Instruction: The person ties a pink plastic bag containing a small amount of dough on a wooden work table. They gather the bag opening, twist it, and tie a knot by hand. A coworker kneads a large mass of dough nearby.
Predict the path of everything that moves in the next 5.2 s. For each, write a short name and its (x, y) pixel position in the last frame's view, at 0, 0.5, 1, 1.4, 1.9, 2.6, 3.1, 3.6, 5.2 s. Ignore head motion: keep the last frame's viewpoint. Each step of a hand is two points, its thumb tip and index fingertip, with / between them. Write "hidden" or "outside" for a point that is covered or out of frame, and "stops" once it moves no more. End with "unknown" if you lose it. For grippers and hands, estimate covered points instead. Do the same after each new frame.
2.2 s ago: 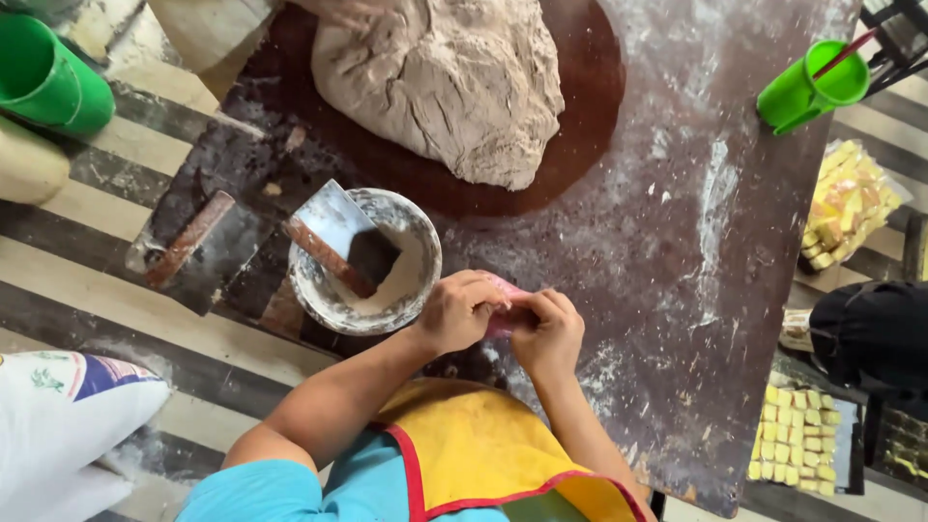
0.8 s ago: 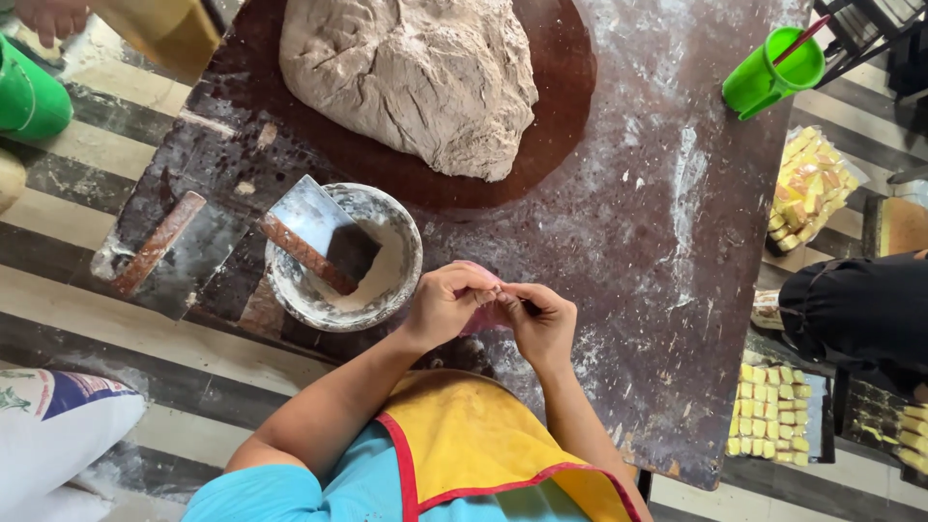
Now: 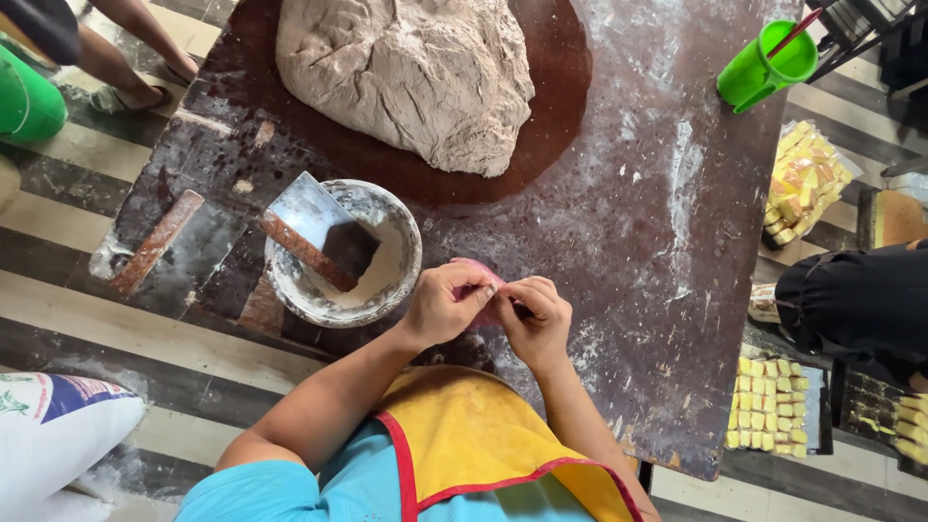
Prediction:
pink plastic bag of dough: (481, 293) (477, 291) (486, 297) (469, 290) (461, 287) (459, 310) (489, 314) (494, 304) (504, 333)
left hand: (490, 287)/(492, 284) (498, 292)/(497, 281) (493, 288)/(493, 285) (444, 229)/(457, 217) (420, 137)/(399, 81) (478, 290)/(485, 250) (475, 311)/(477, 282) (478, 303)/(480, 271) (501, 370)/(532, 351)
right hand: (500, 294)/(503, 290) (504, 293)/(515, 284) (501, 298)/(513, 286) (514, 292)/(521, 279) (496, 309)/(495, 295) (476, 315)/(490, 284) (497, 342)/(500, 302) (502, 323)/(516, 289) (520, 330)/(519, 301)

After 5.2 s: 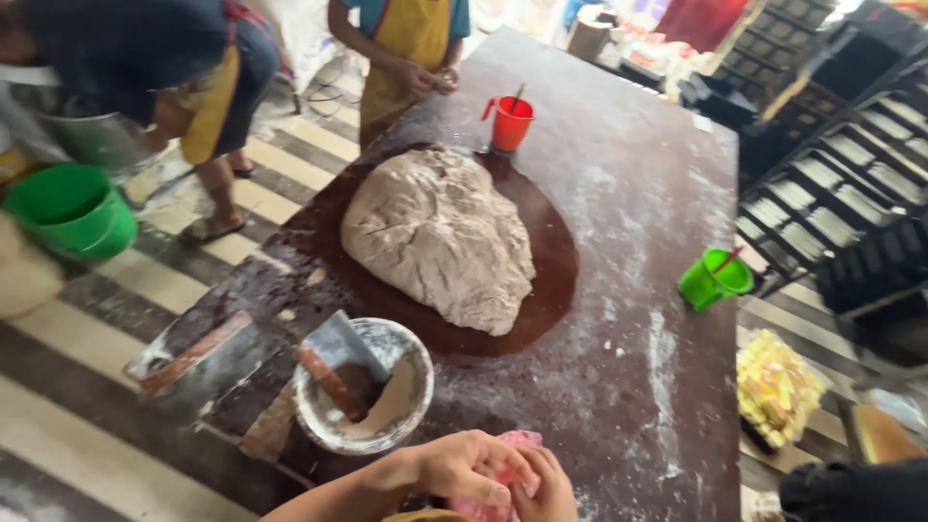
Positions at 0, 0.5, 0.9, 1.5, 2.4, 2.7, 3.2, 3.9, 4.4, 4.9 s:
pink plastic bag of dough: (500, 476) (477, 471) (515, 474) (491, 480) (497, 471) (495, 476) (504, 465) (497, 474) (501, 479) (498, 487)
left hand: (503, 499)/(530, 486) (481, 503)/(496, 419) (481, 418)/(495, 404) (500, 460)/(495, 475) (482, 450)/(492, 450) (494, 456)/(497, 470) (497, 483)/(496, 480) (500, 460)/(490, 457) (493, 471)/(489, 470) (509, 469)/(516, 462)
right hand: (513, 483)/(513, 451) (496, 473)/(502, 467) (604, 483)/(598, 462) (523, 479)/(530, 435) (526, 474)/(525, 434) (514, 461)/(511, 441) (496, 456)/(515, 462) (507, 455)/(504, 453) (507, 473)/(503, 442) (509, 479)/(526, 453)

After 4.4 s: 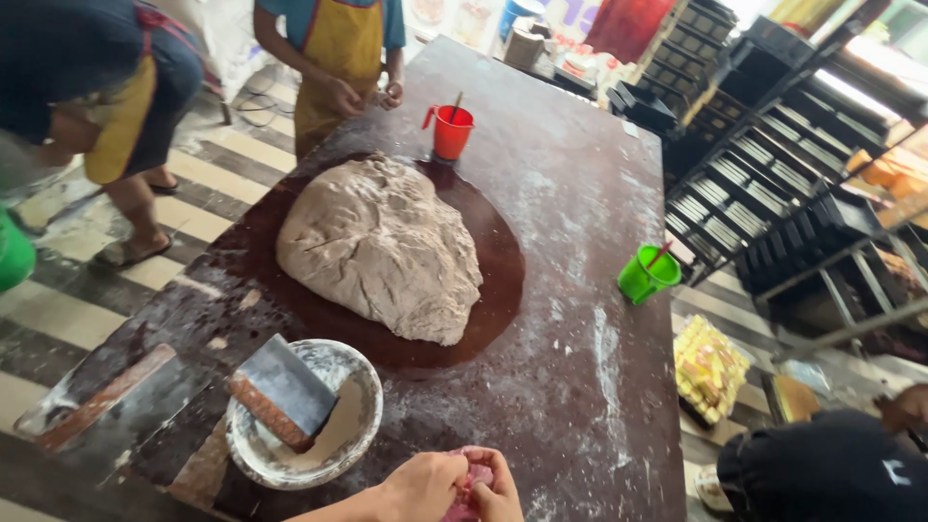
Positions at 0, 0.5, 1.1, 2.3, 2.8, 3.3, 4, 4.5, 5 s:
pink plastic bag of dough: (468, 493) (465, 502) (457, 472) (465, 497) (458, 496) (461, 502) (464, 497) (461, 498) (455, 499)
left hand: (459, 486)/(455, 485) (476, 482)/(482, 474) (420, 463)/(429, 463) (467, 468)/(471, 464) (438, 426)/(444, 427) (467, 462)/(470, 460) (454, 497)/(460, 473) (459, 478)/(450, 476) (462, 444)/(453, 464)
right hand: (475, 485)/(471, 454) (476, 492)/(493, 464) (459, 501)/(463, 489) (454, 507)/(463, 494) (493, 516)/(501, 515) (492, 502)/(485, 512) (493, 487)/(499, 497) (490, 491)/(492, 493) (484, 484)/(499, 501)

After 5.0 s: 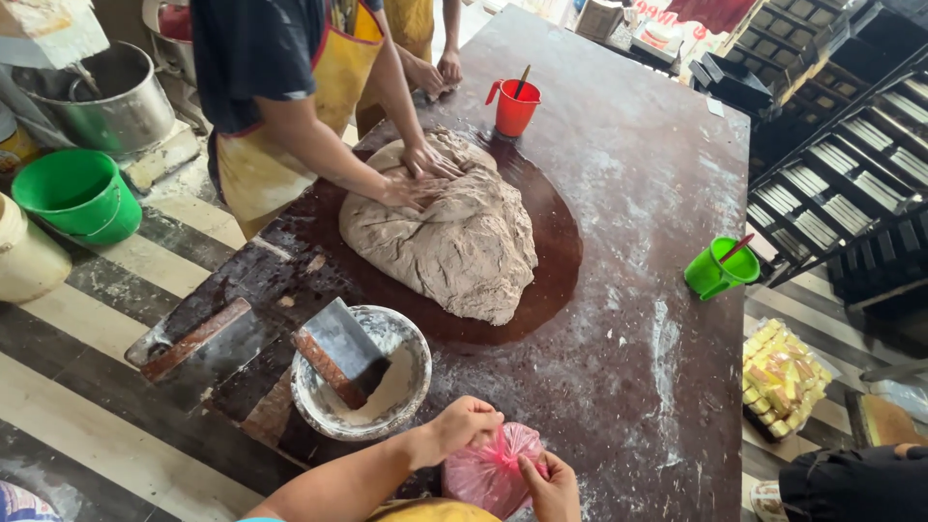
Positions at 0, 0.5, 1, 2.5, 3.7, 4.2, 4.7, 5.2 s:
pink plastic bag of dough: (492, 468) (509, 471) (509, 479) (517, 481) (532, 480) (534, 472) (537, 468) (542, 469)
left hand: (501, 417)/(491, 436) (487, 430)/(470, 434) (519, 422)/(537, 423) (530, 446)/(546, 447) (542, 463)/(551, 455) (533, 459)/(539, 456) (538, 462)/(539, 458) (536, 467)/(538, 460)
right hand: (521, 457)/(534, 475) (562, 469)/(577, 492) (586, 457)/(572, 453) (535, 454)/(532, 437) (557, 452)/(570, 438) (552, 466)/(570, 435) (548, 461)/(547, 474) (546, 465)/(537, 473)

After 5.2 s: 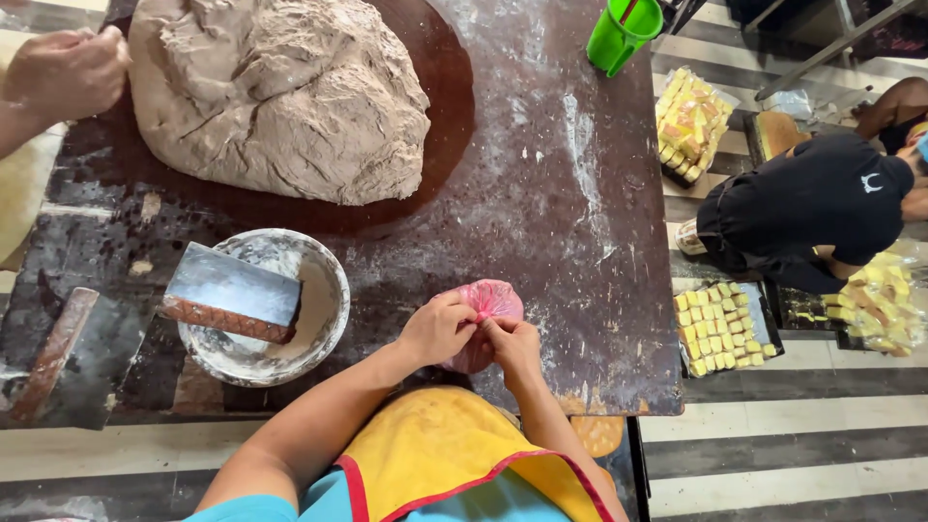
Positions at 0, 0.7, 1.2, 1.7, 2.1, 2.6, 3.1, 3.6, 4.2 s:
pink plastic bag of dough: (480, 323) (475, 326) (470, 330) (474, 327) (471, 329) (468, 331) (469, 338) stops
left hand: (473, 326)/(473, 319) (469, 307)/(465, 299) (465, 311)/(467, 318) (464, 311)/(476, 307) (461, 317)/(468, 314) (482, 320)/(473, 336) (463, 338)/(454, 328) (460, 341)/(450, 333) (454, 321)/(437, 325)
right hand: (483, 316)/(477, 326) (476, 323)/(481, 324) (490, 320)/(500, 324) (482, 326)/(489, 323) (479, 326)/(482, 323) (486, 329)/(489, 337) (481, 332)/(490, 331) (478, 323)/(477, 333) (470, 340)/(469, 338)

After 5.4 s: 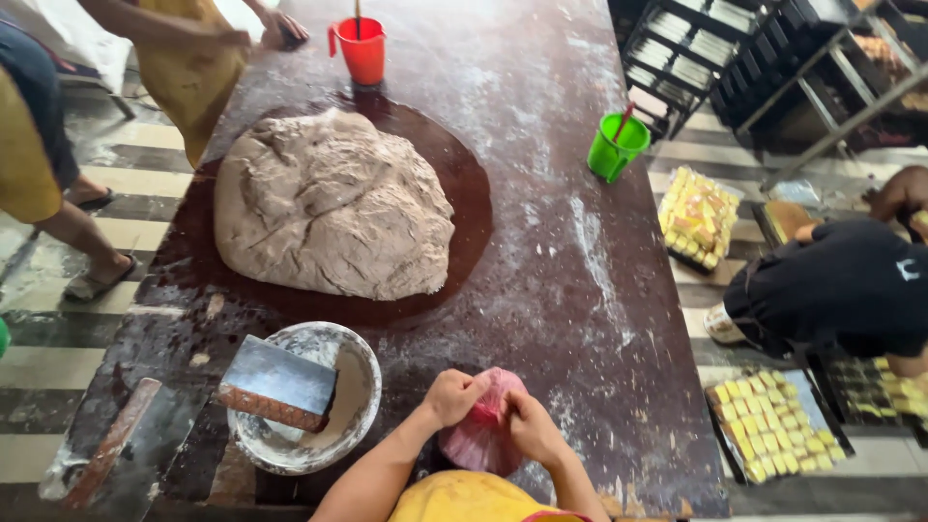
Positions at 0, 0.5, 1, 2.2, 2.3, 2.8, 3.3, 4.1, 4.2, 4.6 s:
pink plastic bag of dough: (484, 422) (489, 418) (486, 422) (481, 424) (480, 423) (478, 422) (481, 420) (494, 410) (494, 402) (484, 400)
left hand: (488, 381)/(472, 398) (483, 401)/(474, 402) (488, 396)/(487, 402) (429, 355)/(437, 375) (425, 353)/(432, 373) (467, 376)/(461, 369) (482, 389)/(485, 380) (508, 429)/(531, 408) (509, 427)/(529, 409) (477, 432)/(488, 410)
right hand: (511, 416)/(503, 417) (504, 424)/(514, 414) (500, 406)/(506, 408) (492, 410)/(498, 404) (492, 410)/(498, 404) (490, 402)/(493, 398) (507, 408)/(509, 403) (494, 405)/(488, 395) (490, 410)/(487, 399) (483, 415)/(484, 403)

